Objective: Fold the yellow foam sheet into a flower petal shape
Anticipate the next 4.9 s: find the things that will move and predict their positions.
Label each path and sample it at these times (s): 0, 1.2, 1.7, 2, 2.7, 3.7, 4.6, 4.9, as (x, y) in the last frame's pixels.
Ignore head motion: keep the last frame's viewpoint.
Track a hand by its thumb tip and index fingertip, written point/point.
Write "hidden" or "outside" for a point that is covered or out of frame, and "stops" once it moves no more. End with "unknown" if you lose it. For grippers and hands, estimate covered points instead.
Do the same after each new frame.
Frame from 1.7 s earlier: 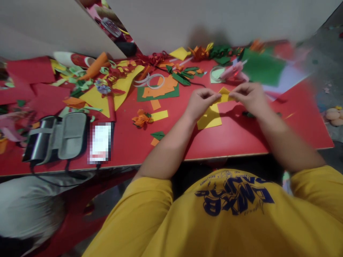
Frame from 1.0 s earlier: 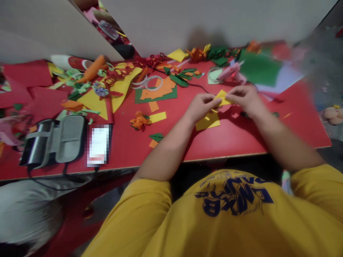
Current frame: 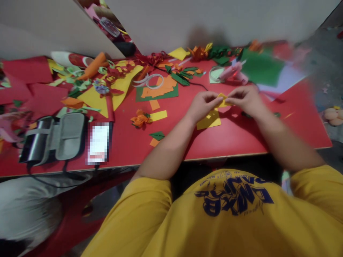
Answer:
small folded yellow foam sheet: (223, 101) (221, 94) (223, 98) (223, 97) (223, 99) (223, 99) (221, 100) (220, 100)
left hand: (226, 98)/(223, 101) (221, 87)/(219, 96) (225, 93)/(219, 101) (226, 93)/(220, 101) (227, 93)/(222, 103) (225, 92)/(224, 100) (229, 103)/(228, 98) (228, 103)/(227, 99)
right hand: (220, 100)/(226, 99) (226, 99)/(225, 95) (227, 95)/(229, 92) (227, 94)/(229, 93) (225, 97)/(228, 95) (228, 103)/(224, 104) (219, 98)/(230, 99) (219, 98)/(229, 99)

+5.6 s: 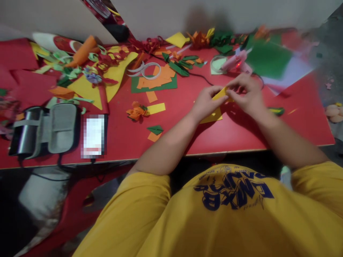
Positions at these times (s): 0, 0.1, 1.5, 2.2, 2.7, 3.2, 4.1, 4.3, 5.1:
left hand: (230, 95)/(229, 96) (231, 95)/(229, 95) (230, 92)/(228, 87) (230, 93)/(228, 88) (232, 92)/(229, 89) (233, 94)/(229, 90) (227, 85)/(225, 91) (227, 84)/(225, 90) (231, 86)/(228, 90)
right hand: (221, 91)/(227, 90) (222, 92)/(226, 91) (225, 92)/(230, 86) (228, 89)/(232, 86) (228, 89)/(229, 87) (227, 87)/(230, 85) (224, 95)/(223, 90) stops

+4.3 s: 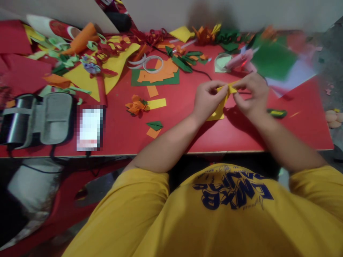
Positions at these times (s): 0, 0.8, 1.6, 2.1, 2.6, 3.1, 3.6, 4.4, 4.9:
left hand: (231, 83)/(228, 89) (236, 85)/(232, 89) (233, 84)/(232, 83) (232, 81)/(230, 84) (231, 82)/(229, 83) (232, 85)/(232, 80) (236, 89)/(236, 82) (234, 90)/(234, 81) (233, 86)/(232, 84)
right hand: (228, 93)/(228, 90) (228, 93)/(228, 88) (228, 89)/(233, 83) (230, 84)/(236, 82) (229, 86)/(237, 81) (229, 88)/(230, 87) (228, 87)/(231, 89) (230, 85)/(232, 86) (225, 90)/(235, 86)

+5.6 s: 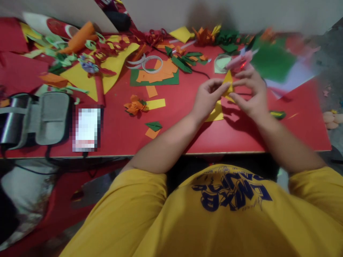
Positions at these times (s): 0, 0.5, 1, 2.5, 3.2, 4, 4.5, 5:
small folded yellow foam sheet: (228, 86) (230, 90) (230, 94) (231, 96) (229, 97) (232, 97) (230, 91) (233, 83)
left hand: (233, 81)/(228, 87) (233, 82)/(228, 88) (235, 84)/(230, 91) (237, 86)/(229, 92) (238, 87)/(226, 93) (237, 97)/(228, 90) (227, 84)/(224, 79) (230, 89)/(227, 77)
right hand: (225, 95)/(231, 87) (227, 88)/(232, 84) (229, 85)/(233, 85) (228, 87)/(234, 86) (225, 92)/(233, 88) (227, 88)/(234, 92) (231, 87)/(237, 89) (234, 87)/(240, 86)

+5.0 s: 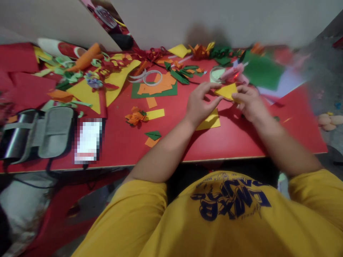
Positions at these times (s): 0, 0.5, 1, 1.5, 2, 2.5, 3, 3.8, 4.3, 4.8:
small folded yellow foam sheet: (227, 92) (227, 92) (228, 92) (227, 93) (226, 95) (226, 101) (225, 100) (227, 96) (226, 101) (224, 107)
left hand: (224, 97)/(221, 87) (222, 95)/(219, 89) (221, 97)/(219, 90) (215, 96)/(218, 91) (218, 100)/(221, 93) (222, 107)/(221, 103) (225, 100)/(219, 101) (224, 98)/(221, 95) (222, 106)/(223, 104) (225, 112)/(223, 108)
right hand: (228, 96)/(234, 94) (228, 96)/(234, 94) (229, 95)/(235, 94) (225, 97)/(232, 96) (225, 99)/(230, 97) (224, 105)/(227, 102) (219, 101)/(225, 102) (222, 99)/(229, 99) (224, 103)/(226, 100) (221, 104)/(226, 99)

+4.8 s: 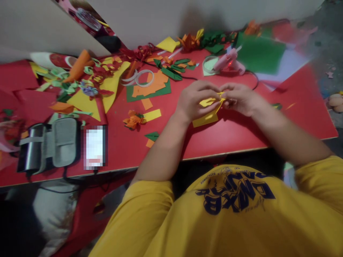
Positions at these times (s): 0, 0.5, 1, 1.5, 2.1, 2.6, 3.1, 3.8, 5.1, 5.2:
small folded yellow foam sheet: (220, 99) (218, 105) (217, 104) (215, 104) (216, 110) (221, 105) (222, 103) (225, 91) stops
left hand: (221, 105)/(219, 101) (221, 104)/(219, 101) (220, 105)/(217, 100) (218, 103)/(215, 99) (218, 108)/(217, 104) (219, 109)/(217, 107) (220, 110)/(218, 109) (221, 89)/(217, 96) (223, 95)/(217, 101) (224, 95)/(217, 100)
right hand: (216, 97)/(221, 91) (214, 100)/(217, 94) (215, 100)/(217, 94) (212, 101)/(216, 95) (215, 107)/(211, 100) (219, 103)/(213, 95) (221, 102)/(213, 92) (217, 96)/(215, 71) (216, 97)/(217, 76) (216, 97)/(217, 77)

